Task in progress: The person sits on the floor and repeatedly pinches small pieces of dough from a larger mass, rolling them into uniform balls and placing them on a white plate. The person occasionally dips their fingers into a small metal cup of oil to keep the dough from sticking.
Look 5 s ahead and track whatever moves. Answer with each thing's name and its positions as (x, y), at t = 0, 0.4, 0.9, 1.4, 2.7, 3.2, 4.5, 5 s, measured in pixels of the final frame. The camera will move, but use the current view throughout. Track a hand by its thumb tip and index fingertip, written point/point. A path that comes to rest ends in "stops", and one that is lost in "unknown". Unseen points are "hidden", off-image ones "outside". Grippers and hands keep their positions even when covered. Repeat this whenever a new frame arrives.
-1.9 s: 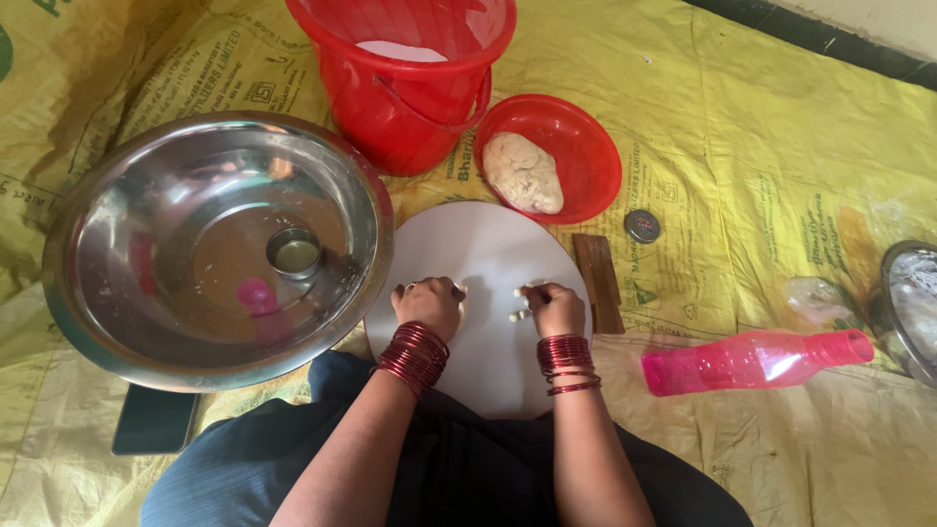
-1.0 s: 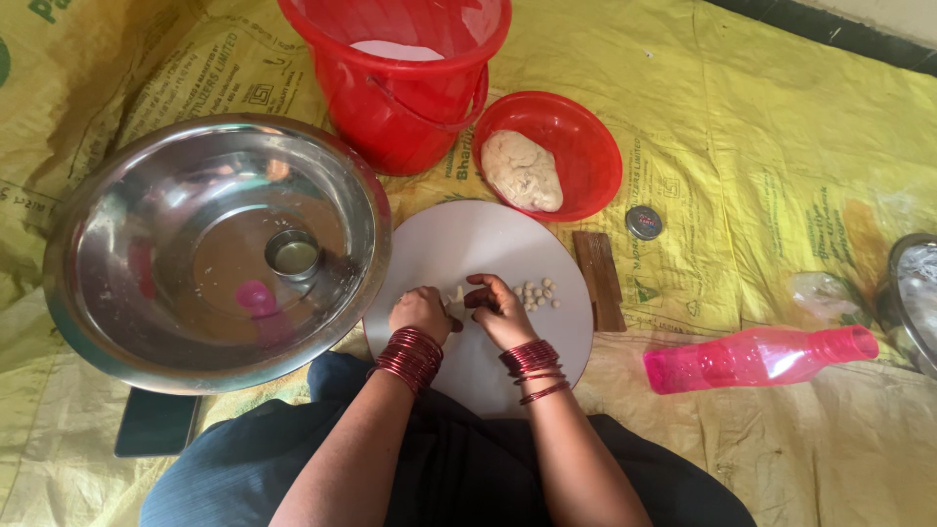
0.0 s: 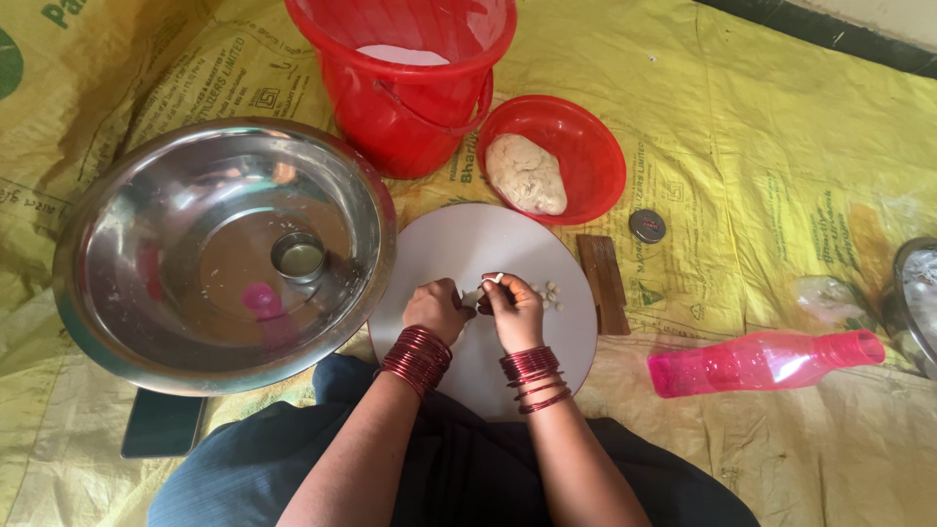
elongated strip of dough: (468, 300) (439, 278) stops
small dough ball: (498, 278) (498, 275) (476, 274) (480, 275) (482, 279) (481, 279) hidden hidden
left hand: (475, 313)/(456, 307) (476, 289)/(453, 289) (470, 271)/(467, 283) (472, 275)/(475, 272) (471, 268)/(478, 280) (471, 271)/(478, 280) (465, 300)/(460, 301) (453, 286)/(441, 296)
right hand: (487, 282)/(485, 278) (497, 280)/(499, 273) (484, 285)/(480, 274) (485, 283)/(486, 275) (477, 287)/(483, 270) (482, 288)/(481, 265) (471, 309)/(472, 303) (551, 284)/(550, 284)

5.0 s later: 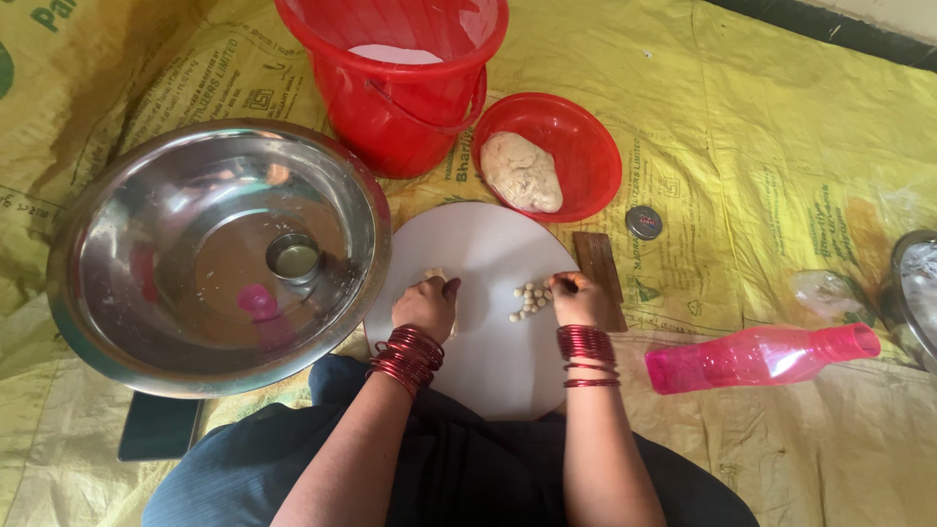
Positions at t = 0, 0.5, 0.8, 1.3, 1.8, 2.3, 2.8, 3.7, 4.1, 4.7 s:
small dough ball: hidden hidden hidden (521, 279) (477, 293) (532, 290) (580, 287) (558, 298) hidden hidden
left hand: (453, 287)/(442, 298) (456, 311)/(448, 311) (444, 303)/(450, 298) (471, 296)/(471, 291) (474, 294)/(472, 299) (467, 296)/(459, 297) (459, 292)/(452, 295) (458, 297)/(460, 296) (459, 304)/(465, 298) (470, 294)/(468, 305)
right hand: (552, 283)/(551, 284) (550, 318)/(558, 312) (556, 296)/(553, 285) (520, 284)/(524, 273) (478, 304)/(480, 288) (501, 300)/(503, 291) (576, 286)/(575, 280) (562, 295)/(559, 295) (560, 298)/(559, 295) (548, 298)/(551, 282)

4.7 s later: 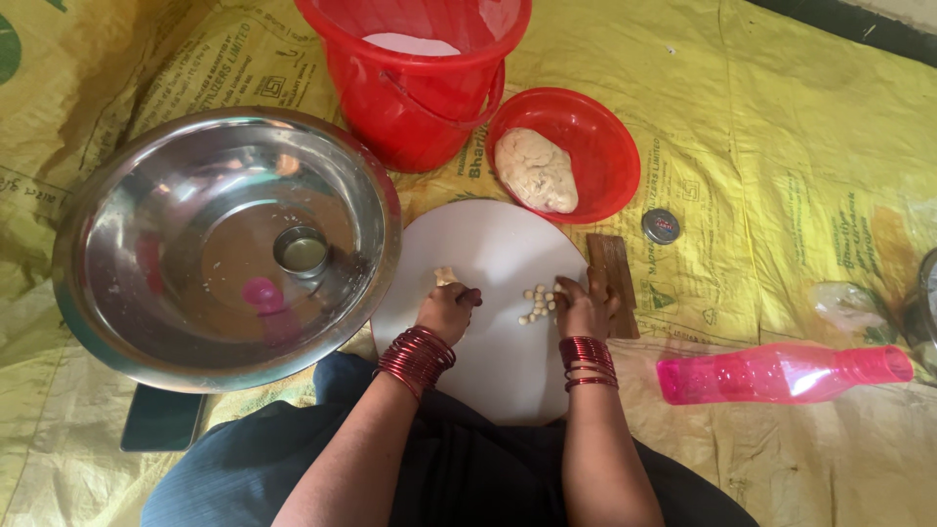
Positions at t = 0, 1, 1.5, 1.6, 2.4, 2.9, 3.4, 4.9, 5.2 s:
left hand: (477, 293)/(474, 303) (483, 297)/(482, 304) (478, 299)/(477, 300) (478, 298)/(477, 298) (448, 283)/(452, 285) (471, 295)/(469, 298) (468, 293)/(469, 294) (482, 285)/(486, 275) (480, 288)/(479, 271)
right hand: (556, 298)/(560, 282) (481, 306)/(482, 293) (485, 305)/(480, 293) (488, 305)/(484, 295) (598, 272)/(599, 266) (564, 296)/(568, 295) (580, 287)/(575, 280) (492, 298)/(493, 290) (491, 300)/(483, 270)

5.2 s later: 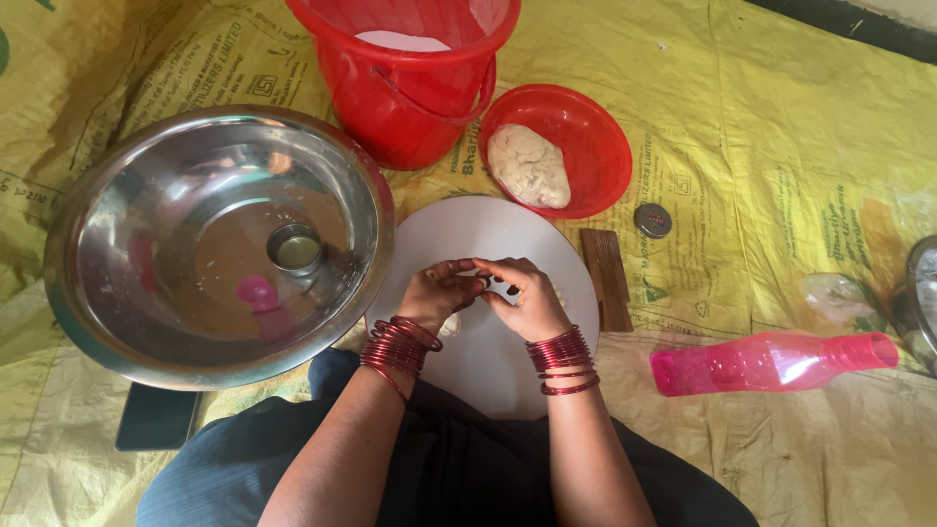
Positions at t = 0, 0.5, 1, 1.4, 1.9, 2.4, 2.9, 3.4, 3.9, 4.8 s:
elongated strip of dough: (449, 325) (449, 325) (449, 325) (449, 325) (451, 293) (453, 288) (480, 304) (476, 309) (480, 314) (476, 327)
small dough ball: (482, 274) (485, 274) (496, 287) (492, 284) hidden hidden hidden hidden hidden hidden
left hand: (475, 284)/(474, 267) (476, 281)/(480, 268) (483, 288)/(491, 294) (482, 282)/(494, 280) (461, 294)/(447, 268) (458, 317)/(455, 297) (452, 316)/(462, 311) (480, 327)/(471, 294) (476, 306)/(473, 297) (456, 318)/(449, 304)
right hand: (486, 295)/(478, 266) (491, 280)/(493, 269) (496, 295)/(509, 283) (488, 300)/(485, 266) (572, 249)/(567, 248) (570, 288)/(569, 285) (521, 280)/(528, 284) (488, 305)/(486, 296) (489, 309)/(496, 291) (495, 274)/(490, 271)

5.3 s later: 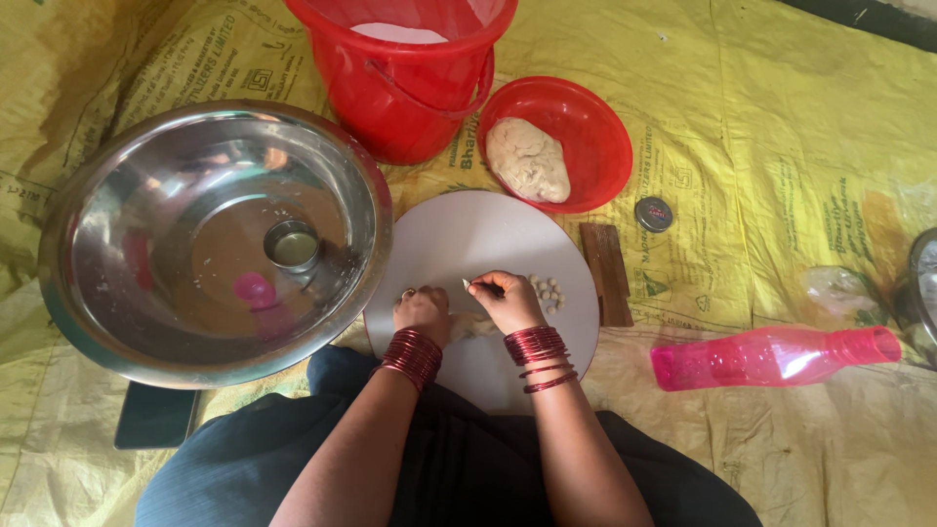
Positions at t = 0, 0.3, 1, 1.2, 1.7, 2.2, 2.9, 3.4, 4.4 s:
small dough ball: (467, 283) (473, 284) (474, 278) (477, 277) (476, 277) (485, 274) (480, 278) hidden hidden
left hand: (452, 309)/(443, 302) (471, 286)/(464, 279) (467, 279)/(469, 270) (469, 275)/(474, 272) (466, 271)/(464, 261) (475, 271)/(484, 280) (472, 279)/(468, 281) (477, 290)/(470, 295) (468, 319)/(468, 304)
right hand: (474, 289)/(475, 285) (481, 282)/(475, 286) (479, 285)/(479, 282) (476, 285)/(480, 279) (478, 287)/(475, 267) (482, 283)/(482, 273) (482, 285)/(487, 277) (581, 241)/(581, 252) (488, 302)/(482, 295)

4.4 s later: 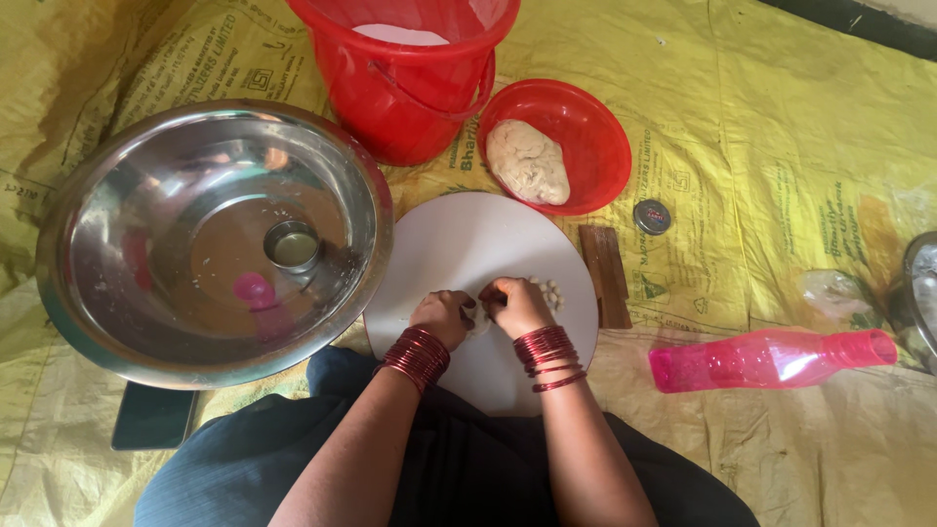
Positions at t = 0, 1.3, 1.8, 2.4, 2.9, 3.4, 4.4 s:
left hand: (469, 320)/(469, 306) (476, 279)/(473, 270) (471, 277)/(469, 268) (472, 277)/(473, 266) (471, 273)/(472, 260) (477, 274)/(483, 281) (463, 268)/(468, 275)
right hand: (488, 304)/(483, 297) (500, 273)/(491, 252) (495, 281)/(485, 248) (486, 277)/(484, 268) (489, 272)/(486, 264) (485, 280)/(495, 261) (565, 248)/(563, 249)

